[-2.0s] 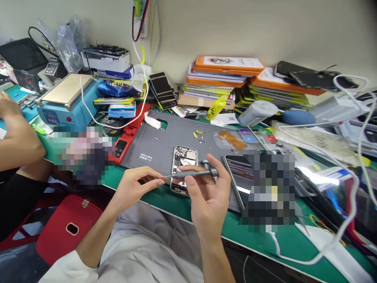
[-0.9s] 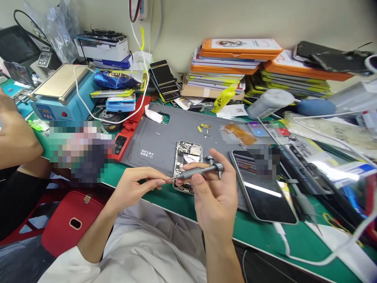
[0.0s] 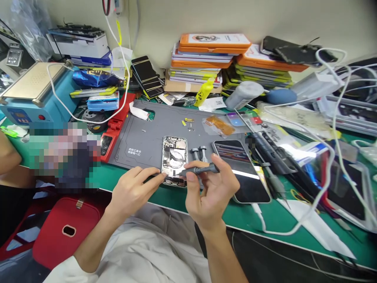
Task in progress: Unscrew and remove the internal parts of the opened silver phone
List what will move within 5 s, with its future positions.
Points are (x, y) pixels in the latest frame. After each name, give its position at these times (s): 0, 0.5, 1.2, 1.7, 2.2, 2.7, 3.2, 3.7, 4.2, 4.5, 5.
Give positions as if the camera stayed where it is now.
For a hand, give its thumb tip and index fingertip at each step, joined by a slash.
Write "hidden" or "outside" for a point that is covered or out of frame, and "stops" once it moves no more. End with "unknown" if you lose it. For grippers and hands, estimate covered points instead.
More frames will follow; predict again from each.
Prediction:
gray precision screwdriver: (199, 170) (189, 168) (183, 169) (184, 169) (184, 171) (202, 171) (207, 171) (203, 170) stops
left hand: (158, 178)/(165, 176) (159, 178)/(166, 175) (160, 178)/(166, 175) (161, 179)/(166, 175) (160, 180)/(165, 176) (154, 168)/(162, 175) (172, 183)/(175, 182) (173, 184)/(178, 183) (172, 184)/(177, 182) (173, 184)/(177, 184) (173, 187)/(179, 186)
right hand: (187, 174)/(210, 159) (179, 174)/(195, 156) (189, 172)/(191, 156) (188, 171)/(189, 157) (187, 175)/(191, 158) (186, 174)/(218, 156) (196, 176)/(228, 155) (197, 174)/(222, 151) (195, 174)/(218, 153) (196, 174)/(216, 151) (196, 174)/(214, 148)

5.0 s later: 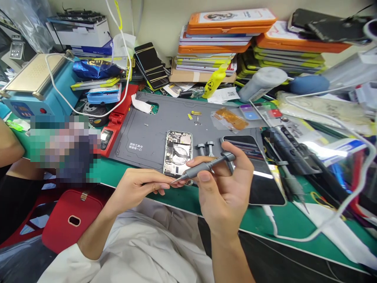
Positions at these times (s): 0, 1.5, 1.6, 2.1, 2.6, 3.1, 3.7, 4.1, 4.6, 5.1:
gray precision screwdriver: (203, 167) (178, 166) (178, 166) (183, 165) (214, 171) (230, 173) (226, 172) (224, 171) (159, 145) (179, 143)
left hand: (174, 185)/(180, 183) (154, 167)/(152, 181) (154, 167)/(152, 181) (143, 152)/(144, 150) (144, 125)/(144, 126) (165, 160)/(164, 164) (165, 161)/(164, 164) (162, 158)/(165, 160) (136, 149)/(138, 157) (142, 155)/(142, 158)
right hand: (199, 172)/(221, 144) (183, 173)/(189, 156) (185, 171)/(189, 155) (179, 169)/(183, 153) (202, 174)/(249, 162) (215, 176)/(273, 163) (209, 175)/(259, 160) (213, 173)/(273, 158) (157, 148)/(153, 148) (183, 142)/(190, 129)

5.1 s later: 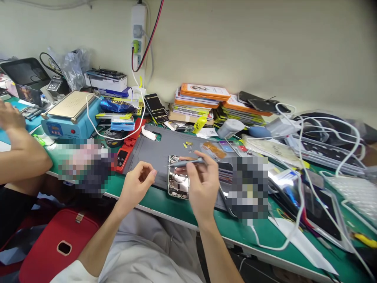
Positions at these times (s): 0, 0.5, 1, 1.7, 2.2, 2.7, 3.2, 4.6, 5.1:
gray precision screwdriver: (186, 163) (188, 169) (189, 170) (188, 169) (189, 170) (199, 171) (194, 170) (192, 168) (207, 174)
left hand: (156, 170)/(154, 173) (165, 182)/(171, 178) (164, 180)/(171, 178) (165, 180)/(170, 178) (165, 178)/(171, 174) (170, 182)/(174, 179) (166, 180)/(174, 179) (168, 175)/(170, 173) (153, 151)/(152, 152)
right hand: (189, 162)/(193, 153) (188, 168)/(195, 155) (188, 169)/(196, 156) (188, 168)/(194, 158) (192, 167)/(195, 157) (191, 174)/(207, 161) (186, 175)/(198, 159) (186, 170)/(194, 152) (195, 178)/(222, 164)

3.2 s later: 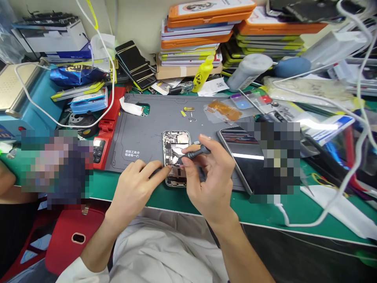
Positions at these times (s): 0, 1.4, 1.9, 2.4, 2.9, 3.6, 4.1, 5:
gray precision screwdriver: (191, 155) (188, 155) (212, 163) (215, 164) (223, 165) (218, 164) (217, 164) (213, 162)
left hand: (157, 172)/(168, 167) (157, 167)/(161, 161) (138, 134)/(137, 136) (135, 137)/(138, 148) (169, 174)/(165, 170) (172, 175)/(173, 172) stops
right hand: (182, 163)/(196, 140) (180, 157)/(188, 133) (194, 167)/(240, 145) (204, 169)/(245, 143) (220, 169)/(249, 133) (216, 168)/(242, 134) (215, 168)/(240, 134) (214, 165)/(230, 137)

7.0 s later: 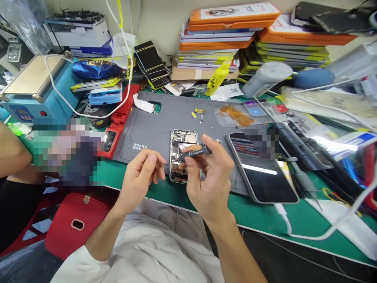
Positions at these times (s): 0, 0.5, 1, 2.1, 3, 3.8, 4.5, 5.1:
gray precision screwdriver: (194, 153) (191, 154) (192, 159) (190, 165) (187, 156) (195, 154) (192, 153) (213, 152)
left hand: (156, 153)/(164, 165) (158, 155)/(167, 167) (152, 149)/(161, 158) (156, 137)/(157, 138) (152, 156)/(156, 162) (156, 155)/(159, 163) (156, 155)/(160, 163) (169, 161)/(169, 168)
right hand: (184, 162)/(202, 139) (182, 163)/(199, 137) (192, 157)/(187, 134) (183, 161)/(186, 141) (189, 165)/(196, 139) (185, 160)/(206, 135) (181, 160)/(195, 136) (203, 157)/(238, 128)

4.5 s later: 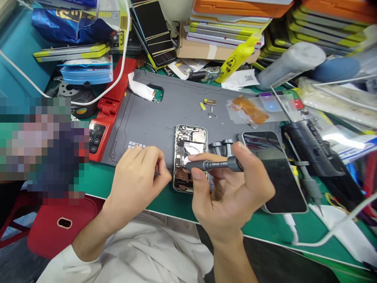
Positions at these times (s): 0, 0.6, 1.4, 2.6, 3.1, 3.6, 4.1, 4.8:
gray precision screwdriver: (211, 165) (249, 169) (241, 168) (242, 169) (243, 170) (235, 168) (234, 167) (220, 165)
left hand: (156, 158)/(161, 168) (174, 168)/(173, 176) (184, 189)/(190, 190) (186, 193)/(193, 194) (185, 193)/(192, 194) (192, 196)/(196, 197) (188, 193)/(193, 195) (155, 160)/(160, 170)
right hand: (191, 169)/(225, 144) (227, 172)/(310, 139) (230, 173)/(278, 136) (235, 176)/(278, 139) (235, 177)/(279, 140) (236, 173)/(262, 137) (235, 172)/(263, 137) (194, 169)/(249, 143)

